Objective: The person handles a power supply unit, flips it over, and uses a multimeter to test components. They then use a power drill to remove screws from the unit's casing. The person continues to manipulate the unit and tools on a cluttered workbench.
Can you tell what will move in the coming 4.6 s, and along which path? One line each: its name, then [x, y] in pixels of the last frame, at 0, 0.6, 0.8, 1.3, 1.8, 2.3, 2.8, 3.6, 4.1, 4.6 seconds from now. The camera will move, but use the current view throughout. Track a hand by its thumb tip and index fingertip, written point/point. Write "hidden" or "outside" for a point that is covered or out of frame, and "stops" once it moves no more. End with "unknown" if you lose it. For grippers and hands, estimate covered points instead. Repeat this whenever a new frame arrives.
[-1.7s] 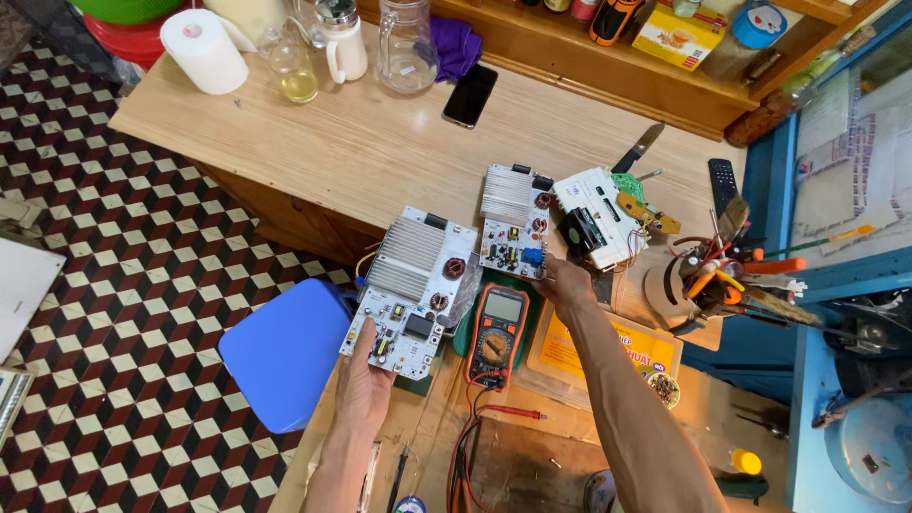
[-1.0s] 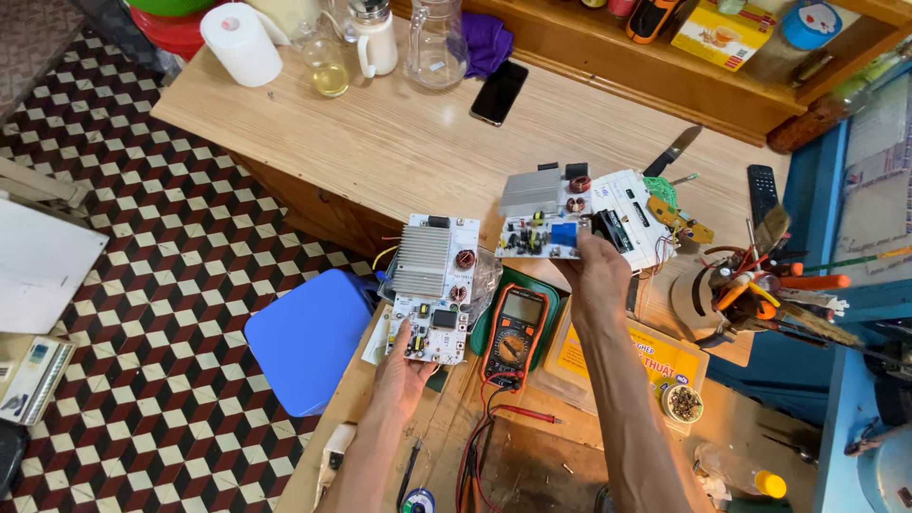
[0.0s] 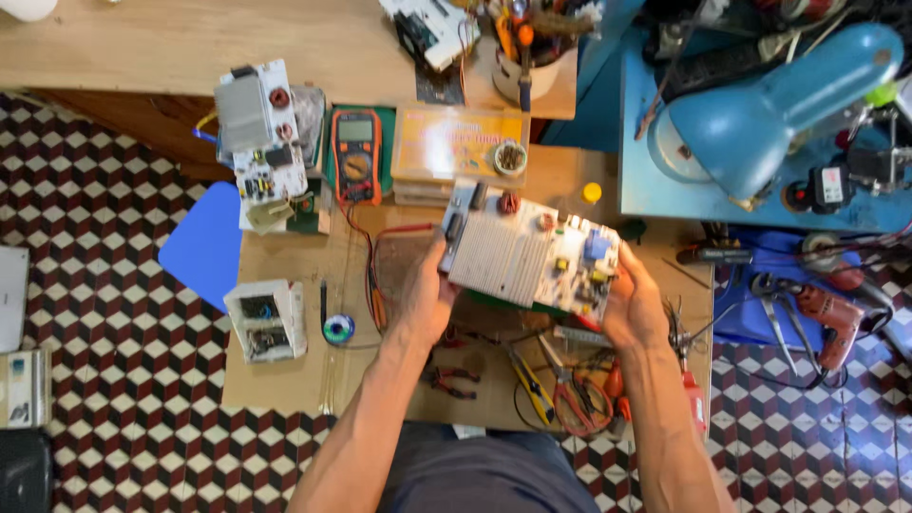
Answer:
left hand: [439, 231]/[460, 224] [452, 276]/[455, 264] [455, 276]/[457, 264] [458, 271]/[464, 261] [464, 249]/[458, 240] [471, 253]/[463, 240] [474, 254]/[463, 242] [472, 252]/[458, 240] [465, 252]/[454, 240] [406, 346]/[415, 355]
right hand: [624, 243]/[596, 233] [616, 245]/[602, 231] [607, 247]/[596, 234] [606, 266]/[606, 250] [615, 272]/[604, 263] [607, 276]/[599, 263] [612, 278]/[602, 264] [611, 276]/[632, 239] [607, 270]/[613, 242] [638, 322]/[667, 304]

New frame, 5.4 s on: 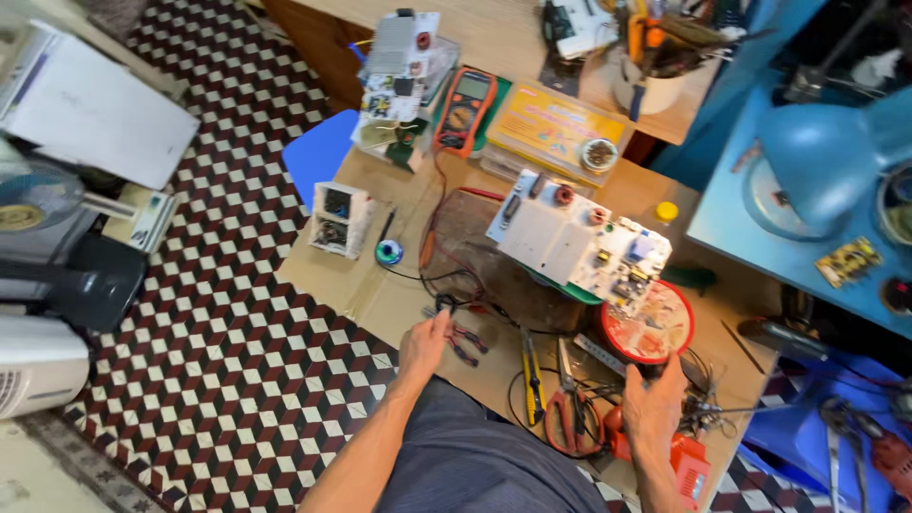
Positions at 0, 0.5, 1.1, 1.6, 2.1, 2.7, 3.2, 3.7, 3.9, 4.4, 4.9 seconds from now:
orange digital multimeter: [465, 111] [465, 111] [452, 107] [431, 175] [394, 197] stops
left hand: [446, 312]/[447, 327] [382, 273]/[386, 264] [460, 140]/[428, 98] [430, 204]/[413, 164] [408, 226]/[374, 187] [472, 240]/[466, 229] [478, 225]/[484, 217] [492, 225]/[493, 219] [493, 221]/[487, 207] [491, 228]/[487, 223] [493, 229]/[490, 225]
right hand: [629, 366]/[671, 350] [540, 345]/[576, 326] [499, 365]/[531, 359] [481, 344]/[508, 337] [474, 347]/[499, 338] [466, 363]/[488, 358] [464, 378]/[486, 375] [451, 384]/[475, 381] [449, 387]/[472, 384] [447, 377]/[469, 374] [475, 357]/[484, 357]

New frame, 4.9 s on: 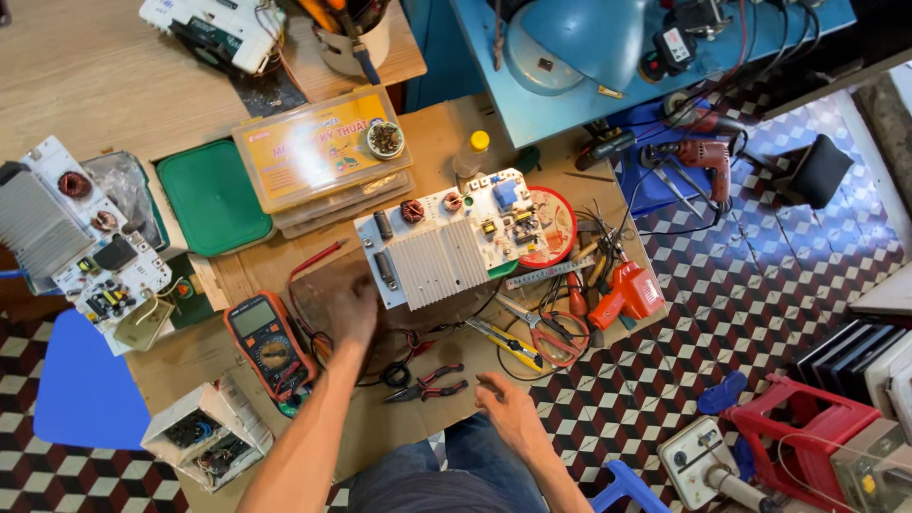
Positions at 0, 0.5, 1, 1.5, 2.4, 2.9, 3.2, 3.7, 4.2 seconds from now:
round red tin with picture lid: [543, 228] [543, 228] [543, 228] [551, 254] [524, 245] [531, 239] [598, 241] [637, 207] [636, 182]
green-handled knife: [526, 161] [526, 161] [526, 161] [526, 161] [526, 161] [526, 161] [526, 161] [495, 190] [561, 203]
left hand: [377, 280]/[367, 278] [530, 370]/[527, 326] [491, 299]/[490, 281] [516, 275]/[495, 278] [509, 248]/[474, 256] [515, 247]/[491, 253] [574, 243]/[546, 249] [524, 192]/[515, 163] [576, 229]/[582, 193]
right hand: [482, 388]/[481, 377] [546, 338]/[526, 330] [587, 235]/[578, 242] [577, 217]/[567, 227] [615, 253]/[605, 251] [556, 238]/[556, 230] [622, 252]/[607, 245] [661, 222]/[656, 220] [656, 195]/[662, 193]

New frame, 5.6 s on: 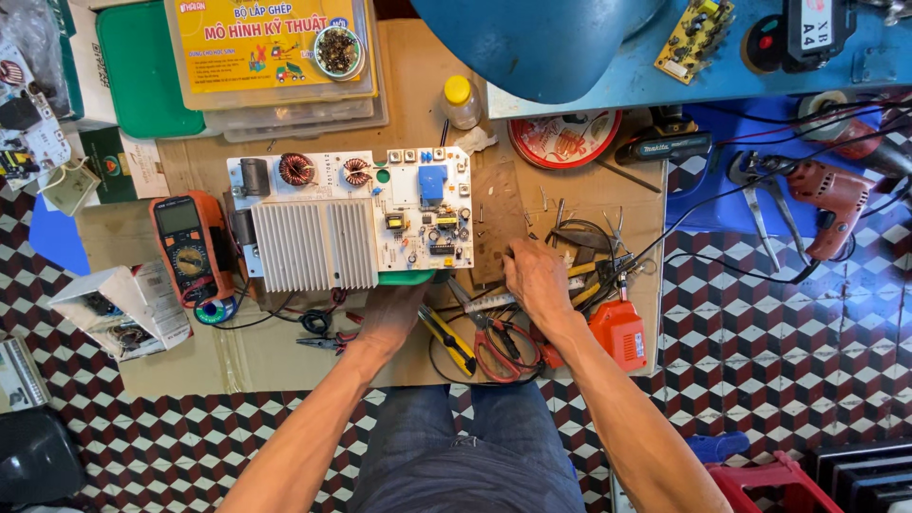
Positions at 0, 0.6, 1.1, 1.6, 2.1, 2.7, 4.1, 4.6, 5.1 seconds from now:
white circuit board with heatsink, blue relay and green underside: [351, 217] [351, 217] [351, 217] [351, 217] [362, 193] [341, 185] [388, 75] [378, 75] [334, 112]
left hand: [411, 294]/[431, 266] [400, 295]/[425, 263] [510, 255]/[533, 232] [483, 267]/[524, 264] [210, 242]/[172, 210] [200, 226]/[238, 214] [219, 26]/[262, 78] [216, 30]/[267, 81] [194, 121]/[239, 140]
right hand: [504, 257]/[510, 248] [529, 225]/[534, 227] [556, 245]/[557, 237] [518, 285]/[527, 246] [473, 252]/[484, 224] [423, 228]/[446, 189] [514, 111]/[519, 89] [514, 123]/[522, 97] [500, 164]/[492, 147]

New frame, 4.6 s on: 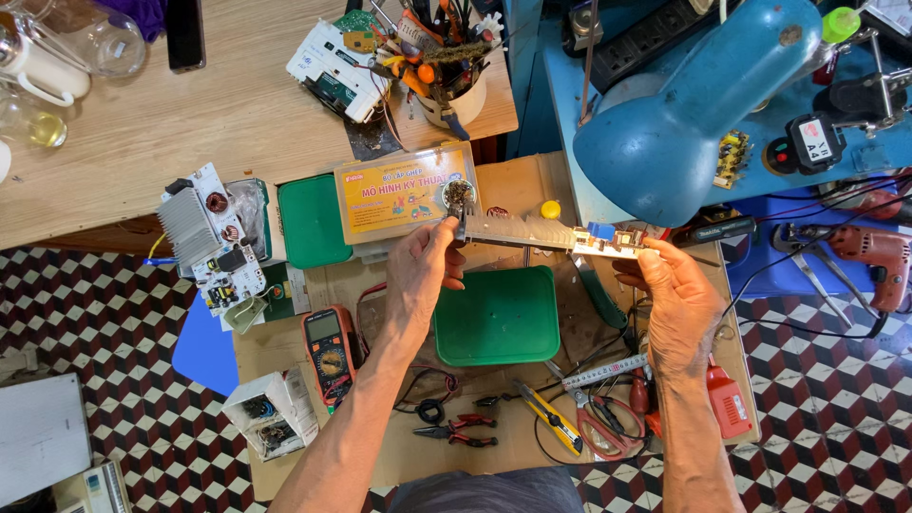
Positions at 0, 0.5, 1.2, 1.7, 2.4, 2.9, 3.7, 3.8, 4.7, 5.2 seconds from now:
white circuit board with heatsink, blue relay and green underside: [549, 235] [526, 262] [492, 323] [477, 333] [496, 326] [505, 302] [430, 336] [432, 352] [468, 370] [494, 349]
left hand: [448, 221]/[462, 244] [424, 275]/[441, 283] [420, 350]/[424, 330] [440, 390]/[404, 344] [487, 368]/[503, 326] [485, 355]/[506, 297] [394, 360]/[414, 332] [368, 363]/[415, 346] [407, 366]/[449, 352] [472, 362]/[482, 342]
right hand: [647, 256]/[644, 238] [645, 285]/[630, 272] [580, 349]/[596, 331] [597, 351]/[607, 330] [596, 340]/[583, 326] [590, 339]/[580, 322] [582, 376]/[570, 337] [543, 380]/[539, 343] [500, 404]/[502, 367] [528, 384]/[534, 344]

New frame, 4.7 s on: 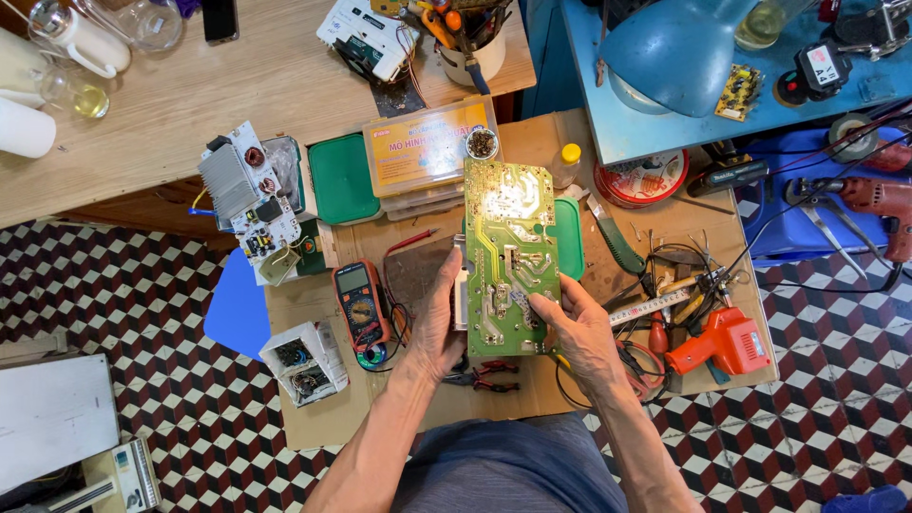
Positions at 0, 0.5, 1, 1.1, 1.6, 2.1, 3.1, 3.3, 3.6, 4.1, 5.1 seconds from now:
white circuit board with heatsink, blue relay and green underside: [509, 258] [533, 237] [596, 189] [598, 184] [600, 171] [608, 159] [607, 167] [607, 170] [604, 175] [601, 172] [506, 220]
left hand: [452, 255]/[488, 254] [512, 249]/[518, 245] [595, 204]/[551, 210] [599, 197]/[557, 206] [601, 183]/[559, 195] [605, 175]/[568, 195] [609, 181]/[571, 202] [605, 181]/[568, 202] [599, 186]/[565, 206] [598, 183]/[562, 202] [484, 273]/[492, 252]
right hand: [536, 299]/[535, 274] [562, 280]/[565, 251] [625, 230]/[621, 200] [630, 223]/[625, 193] [630, 209]/[621, 183] [630, 187]/[609, 175] [615, 178]/[599, 179] [617, 178]/[601, 178] [615, 178]/[601, 181] [612, 190]/[605, 186] [563, 218]/[537, 228]

